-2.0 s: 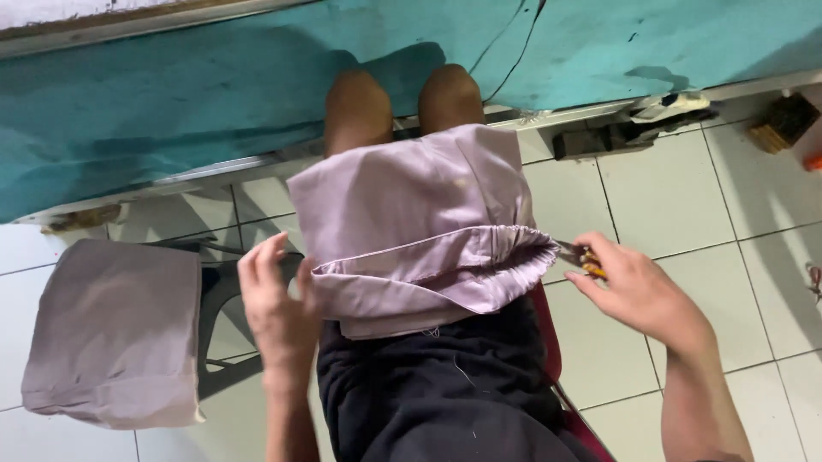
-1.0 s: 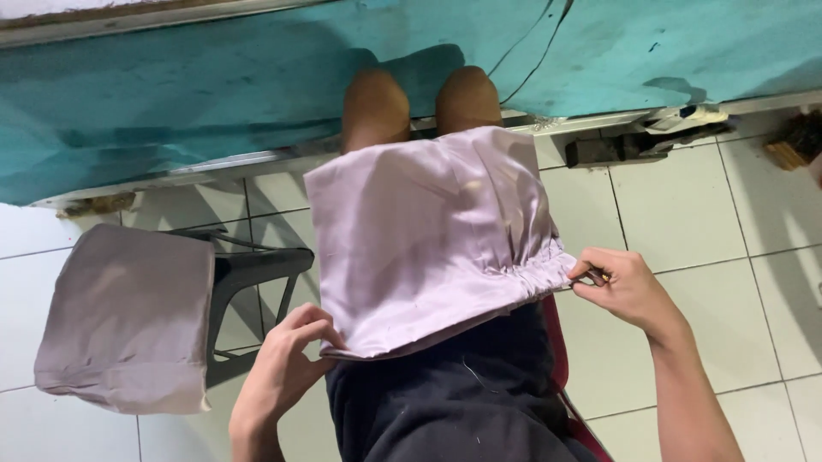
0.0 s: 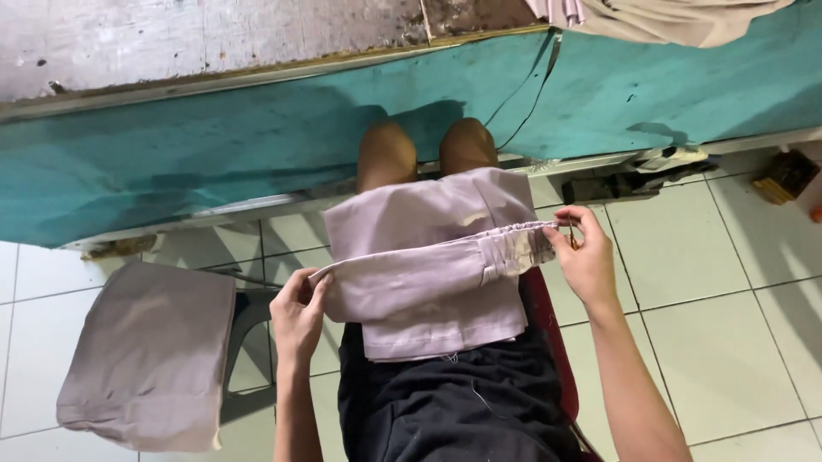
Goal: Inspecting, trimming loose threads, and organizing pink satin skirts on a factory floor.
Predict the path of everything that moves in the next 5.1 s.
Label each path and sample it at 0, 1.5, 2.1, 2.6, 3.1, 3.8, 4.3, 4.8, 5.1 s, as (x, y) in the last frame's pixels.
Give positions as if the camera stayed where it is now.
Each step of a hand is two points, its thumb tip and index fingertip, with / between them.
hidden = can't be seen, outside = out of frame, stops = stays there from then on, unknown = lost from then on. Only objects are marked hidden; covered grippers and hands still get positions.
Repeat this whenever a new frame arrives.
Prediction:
yellow-handled thread snips: (573, 237) (537, 303) (531, 296) (490, 346) (518, 338) (514, 335) (505, 329) (484, 340) (452, 330)
left hand: (327, 278)/(326, 274) (403, 319)/(397, 322) (394, 309)/(394, 309) (421, 339)/(410, 325) (409, 326)/(402, 324) (428, 330)/(428, 328) (448, 330)/(443, 329) (423, 319)/(422, 317) (424, 321)/(424, 321)
right hand: (549, 229)/(560, 213) (514, 297)/(510, 303) (509, 288)/(514, 289) (473, 331)/(477, 318) (514, 313)/(498, 314) (515, 315)/(495, 315) (503, 319)/(494, 314) (476, 352)/(459, 319) (448, 342)/(448, 321)

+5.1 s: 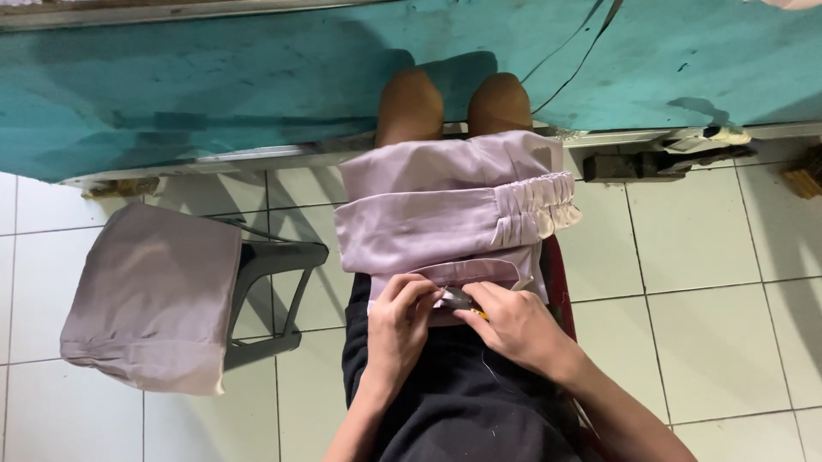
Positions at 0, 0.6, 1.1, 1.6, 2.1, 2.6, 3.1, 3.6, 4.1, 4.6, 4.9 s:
yellow-handled thread snips: (465, 303) (476, 303) (532, 303) (552, 234) (544, 227) (542, 226) (496, 244) (441, 249) (444, 250) (504, 248) (514, 263)
left hand: (438, 291)/(439, 291) (397, 288)/(400, 290) (376, 324)/(379, 301) (364, 243)/(361, 247) (369, 243)/(366, 231) (440, 240)/(434, 240) (431, 234)/(424, 236) (430, 239)/(426, 237) (422, 239)/(422, 246) (327, 250)/(310, 236) (402, 275)/(405, 262)
right hand: (461, 315)/(462, 293) (475, 318)/(480, 294) (564, 294)/(533, 287) (533, 234)/(530, 219) (527, 221)/(538, 201) (524, 224)/(537, 201) (483, 255)/(495, 239) (444, 262)/(450, 242) (443, 261)/(456, 253) (492, 256)/(503, 231) (513, 270)/(508, 236)

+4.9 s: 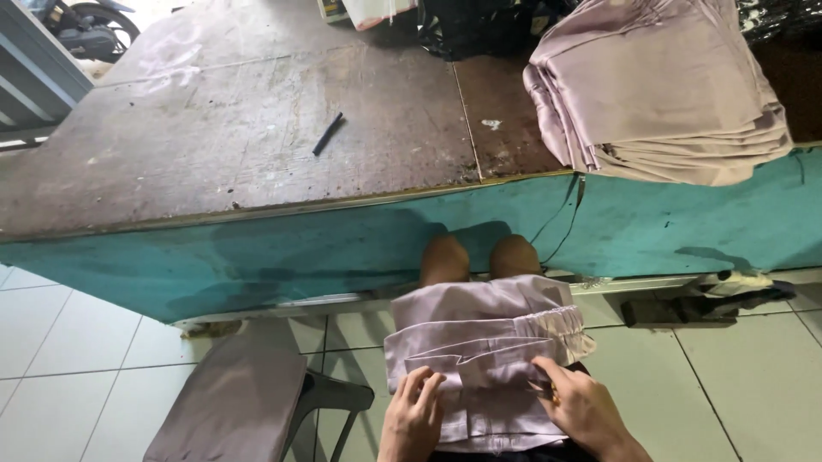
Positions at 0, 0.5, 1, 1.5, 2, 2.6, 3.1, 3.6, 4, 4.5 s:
yellow-handled thread snips: (543, 389) (569, 456) (567, 456) (571, 442) (564, 434) (559, 435) (516, 440) (506, 429) (512, 440) (505, 417)
left hand: (440, 390)/(442, 378) (450, 456)/(438, 429) (424, 431)/(432, 429) (438, 436)/(428, 431) (502, 439)/(475, 418) (481, 443)/(467, 449) outside outside outside (491, 443)/(485, 453)
right hand: (545, 397)/(534, 362) (549, 460)/(543, 430) (557, 460)/(548, 431) (554, 444)/(552, 428) (544, 432)/(549, 422) (541, 431)/(548, 422) (511, 450)/(518, 434) (504, 434)/(513, 432) (499, 449)/(500, 418) (516, 418)/(491, 410)

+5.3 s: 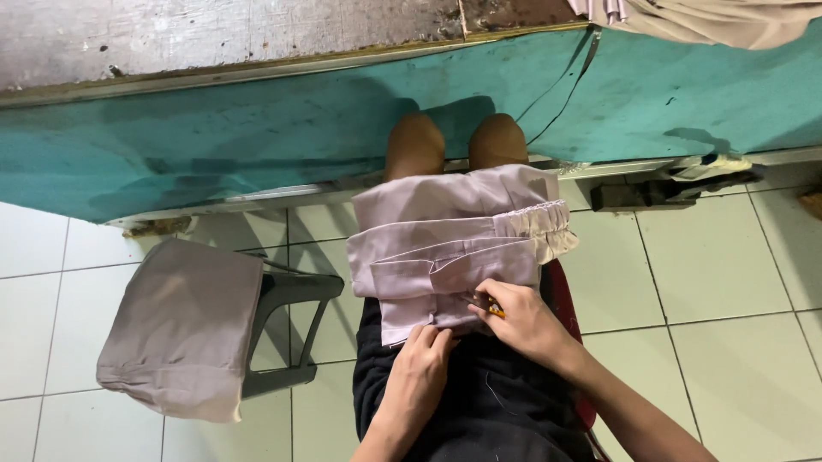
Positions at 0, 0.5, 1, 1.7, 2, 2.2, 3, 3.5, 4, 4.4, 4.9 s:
yellow-handled thread snips: (485, 305) (484, 329) (506, 302) (482, 324) (474, 323) (469, 319) (511, 278) (524, 272) (500, 302) (477, 307) (512, 297)
left hand: (452, 343)/(453, 340) (452, 338)/(449, 302) (452, 322)/(447, 330) (447, 317)/(452, 319) (455, 315)/(455, 310) (452, 313)/(454, 314) (342, 373)/(336, 344) (474, 302)/(474, 298) (463, 294)/(465, 290) (468, 296)/(466, 295) (340, 298)/(344, 287)
right hand: (471, 309)/(484, 306) (489, 343)/(494, 327) (496, 305)/(509, 297) (485, 336)/(494, 321) (477, 335)/(486, 325) (469, 325)/(481, 324) (501, 288)/(507, 278) (511, 277)/(509, 281) (501, 313)/(502, 296) (481, 316)/(480, 300) (510, 311)/(513, 296)

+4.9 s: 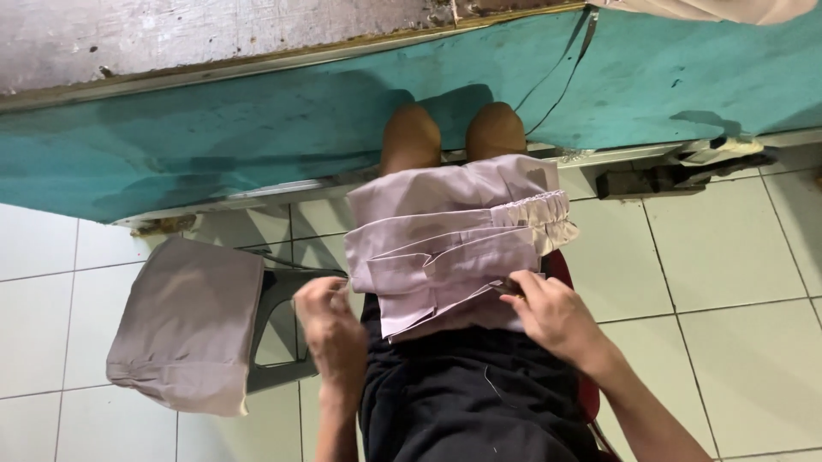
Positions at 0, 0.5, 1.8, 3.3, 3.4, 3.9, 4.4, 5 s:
pink satin skirt: (455, 244) (450, 246) (451, 250) (448, 264) (448, 264) (448, 264) (457, 264) (399, 293)
yellow-handled thread snips: (509, 287) (531, 314) (552, 255) (620, 302) (613, 275) (565, 255) (562, 251) hidden
left hand: (333, 293)/(337, 282) (410, 339)/(411, 323) (378, 284)/(358, 257) (367, 342)/(360, 328) (348, 300)/(341, 297) (379, 293)/(363, 300) (407, 303)/(386, 309) (378, 319)/(375, 309)
right hand: (506, 302)/(510, 287) (511, 337)/(512, 303) (524, 259)/(534, 228) (591, 314)/(596, 306) (585, 279)/(587, 272) (527, 267)/(543, 244) (524, 268)/(551, 246) (470, 265)/(469, 248)

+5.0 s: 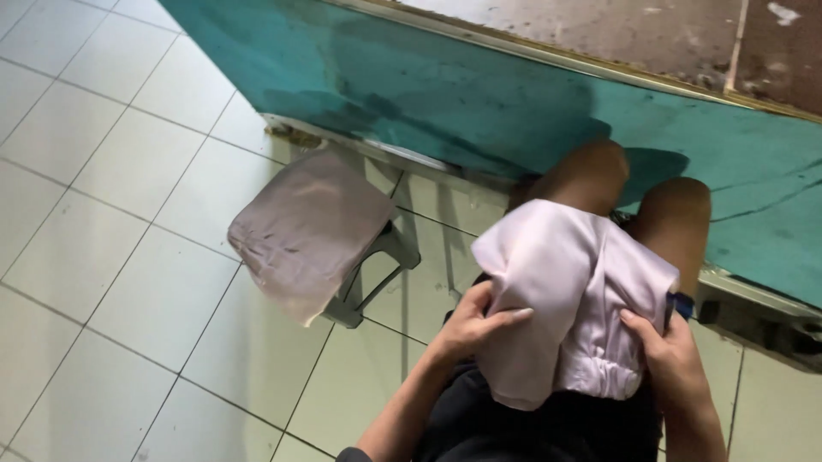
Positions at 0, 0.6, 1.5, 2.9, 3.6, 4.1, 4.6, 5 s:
pink satin skirt: (572, 302) (276, 206) (302, 221) hidden (379, 188) stops
pink satin skirt: outside outside outside outside (679, 332) (662, 313) (710, 392) (673, 308)
yellow-handled thread snips: hidden hidden hidden hidden (651, 282) (703, 326) (763, 422) (740, 344)
left hand: (527, 313)/(518, 303) (234, 260)/(233, 256) (309, 270)/(269, 269) outside (531, 284)/(563, 272) unknown
right hand: (624, 312)/(623, 298) (330, 165)/(343, 153) (474, 169)/(474, 169) outside (733, 276)/(653, 248) (751, 335)/(639, 299) (708, 428)/(706, 392) (711, 338)/(723, 328)

